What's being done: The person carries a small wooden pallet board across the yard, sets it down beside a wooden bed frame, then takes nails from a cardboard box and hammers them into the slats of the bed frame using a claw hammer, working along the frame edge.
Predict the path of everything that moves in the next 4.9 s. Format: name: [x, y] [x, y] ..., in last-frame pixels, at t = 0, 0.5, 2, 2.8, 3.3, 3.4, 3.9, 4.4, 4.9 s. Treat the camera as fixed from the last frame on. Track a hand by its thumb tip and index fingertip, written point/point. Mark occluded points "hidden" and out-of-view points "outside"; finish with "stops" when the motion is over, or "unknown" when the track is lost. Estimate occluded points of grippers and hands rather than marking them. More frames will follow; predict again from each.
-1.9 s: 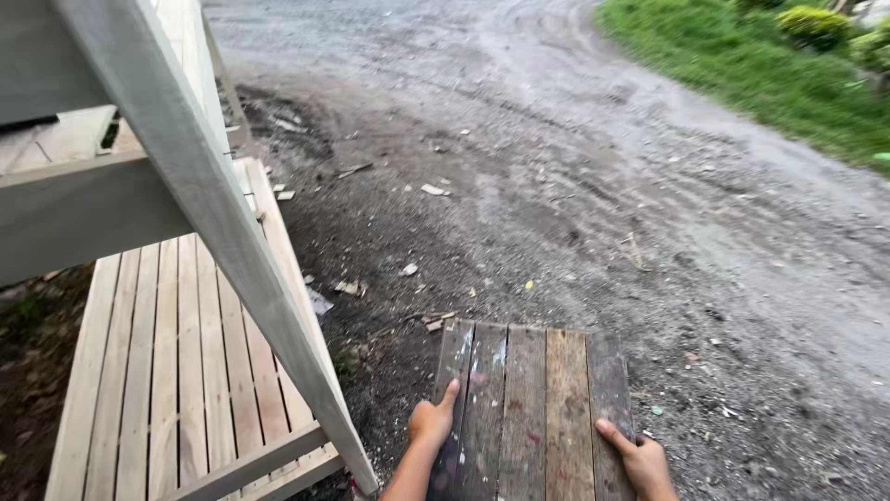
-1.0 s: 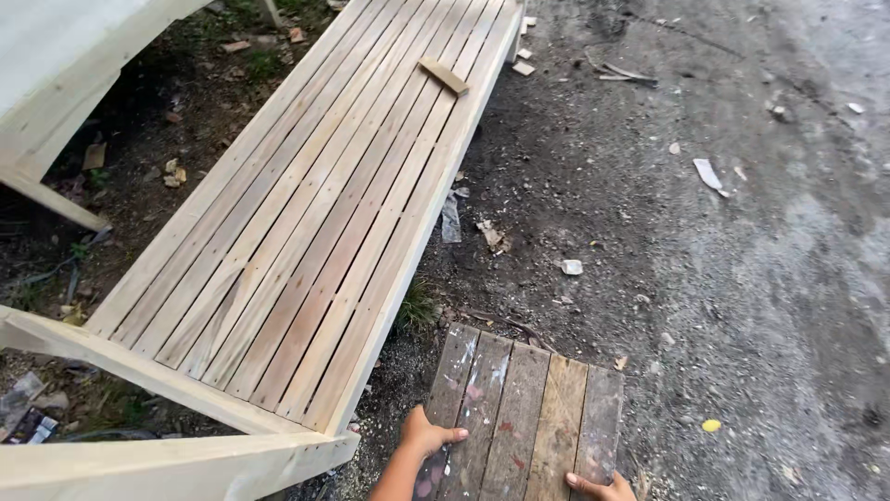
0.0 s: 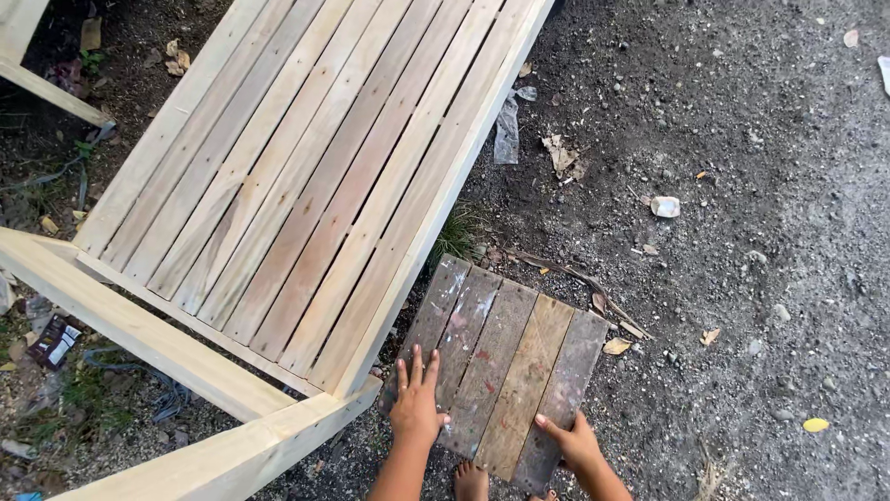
left hand: [444, 423]/[435, 348] [438, 440]/[422, 382] outside outside outside outside outside outside outside
right hand: [534, 414]/[553, 405] [539, 430]/[557, 380] outside outside outside outside outside outside outside

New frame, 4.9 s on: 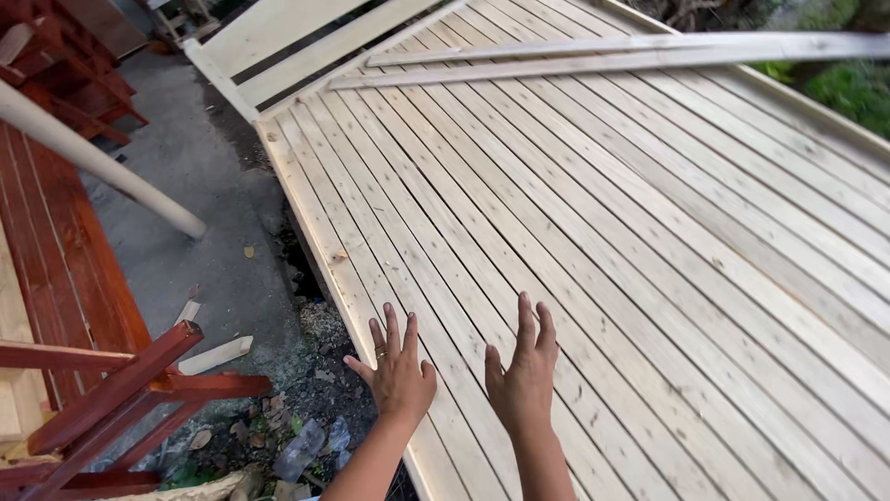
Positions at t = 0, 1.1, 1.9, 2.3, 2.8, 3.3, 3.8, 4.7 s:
left hand: [420, 366]/[410, 317] [222, 286]/[187, 262] [154, 176]/[121, 164] [101, 104]/[71, 86] [70, 34]/[46, 14] outside outside outside
right hand: [491, 349]/[528, 296] [247, 215]/[232, 171] [165, 104]/[143, 64] [122, 56]/[104, 20] outside outside outside outside

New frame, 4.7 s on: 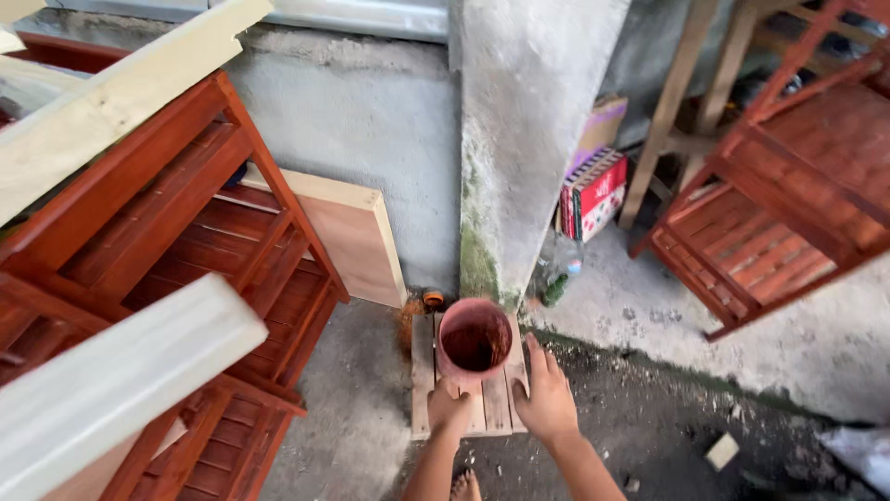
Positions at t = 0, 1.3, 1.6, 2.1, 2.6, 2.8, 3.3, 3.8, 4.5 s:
red plastic pot: [474, 341] [319, 445] outside outside outside hidden hidden hidden hidden
left hand: [466, 392]/[448, 374] [317, 491]/outside outside outside outside unknown
right hand: [516, 377]/[532, 329] [345, 418]/[361, 417] outside/[324, 499] outside outside unknown

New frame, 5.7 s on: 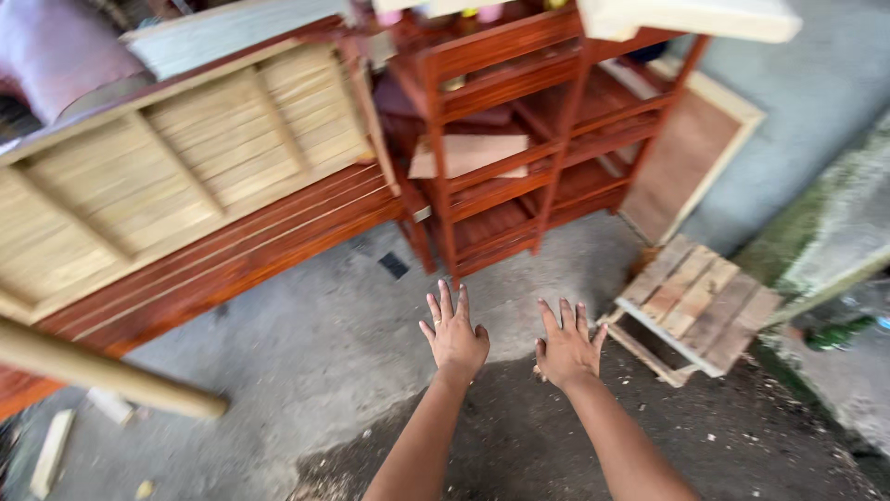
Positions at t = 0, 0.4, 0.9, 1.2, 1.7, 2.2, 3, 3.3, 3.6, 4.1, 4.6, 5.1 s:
plain slatted wooden stool: [695, 306] [695, 306] [695, 306] [695, 306] [670, 354] [656, 373] [570, 359] [494, 374] [404, 414] [211, 445] outside outside
left hand: [478, 333]/[459, 285] [587, 303]/[576, 254] [653, 263]/[646, 219] [664, 267]/[655, 226] [643, 327]/[624, 303] [646, 326]/[609, 311] [532, 362]/[526, 385] [434, 443]/[451, 457] outside outside outside outside
right hand: [540, 340]/[541, 298] [653, 327]/[668, 282] [709, 289]/[728, 248] [758, 307]/[788, 277] [737, 346]/[772, 334] [717, 345]/[754, 364] [647, 282]/[644, 291] [526, 292]/[521, 294] [417, 320]/[416, 328] [168, 339]/[179, 340] outside outside

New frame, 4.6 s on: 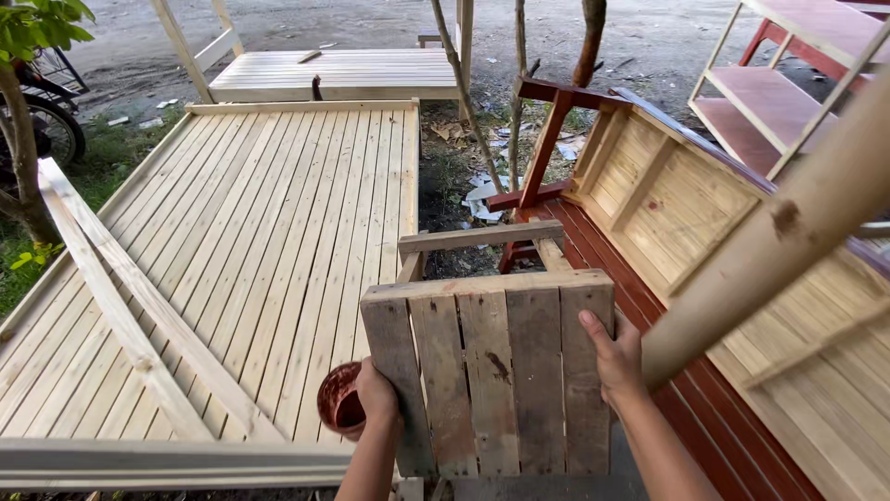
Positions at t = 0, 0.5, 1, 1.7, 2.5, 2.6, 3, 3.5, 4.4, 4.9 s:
plain slatted wooden stool: [491, 373] [452, 257] [412, 209] [395, 155] [376, 110] [373, 111] [356, 118] [338, 97] [323, 101] [333, 74]
left hand: [370, 356]/[393, 355] [358, 271]/[376, 271] [331, 214]/[342, 216] [332, 159]/[342, 165] [326, 132]/[337, 129] [322, 131]/[333, 130] [309, 139]/[323, 142] [306, 96]/[295, 105] [292, 108]/[282, 118] [313, 77]/[298, 86]
right hand: [587, 314]/[583, 303] [507, 186]/[504, 198] [457, 149]/[455, 163] [423, 108]/[421, 122] [401, 73]/[401, 81] [395, 72]/[395, 82] [370, 82]/[371, 93] [342, 73]/[348, 86] [324, 72]/[332, 86] [343, 52]/[348, 67]

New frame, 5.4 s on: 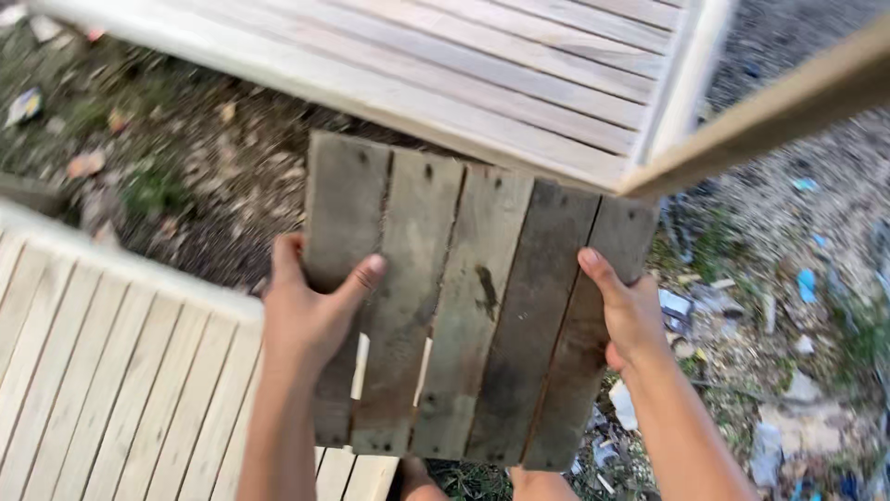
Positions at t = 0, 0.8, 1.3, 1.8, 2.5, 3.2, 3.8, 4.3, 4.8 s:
plain slatted wooden stool: [466, 309] outside outside outside outside outside outside outside outside
left hand: [380, 267]/[315, 250] outside/[870, 327] outside outside outside outside outside outside outside
right hand: [587, 256]/[587, 251] outside outside outside outside outside outside outside outside

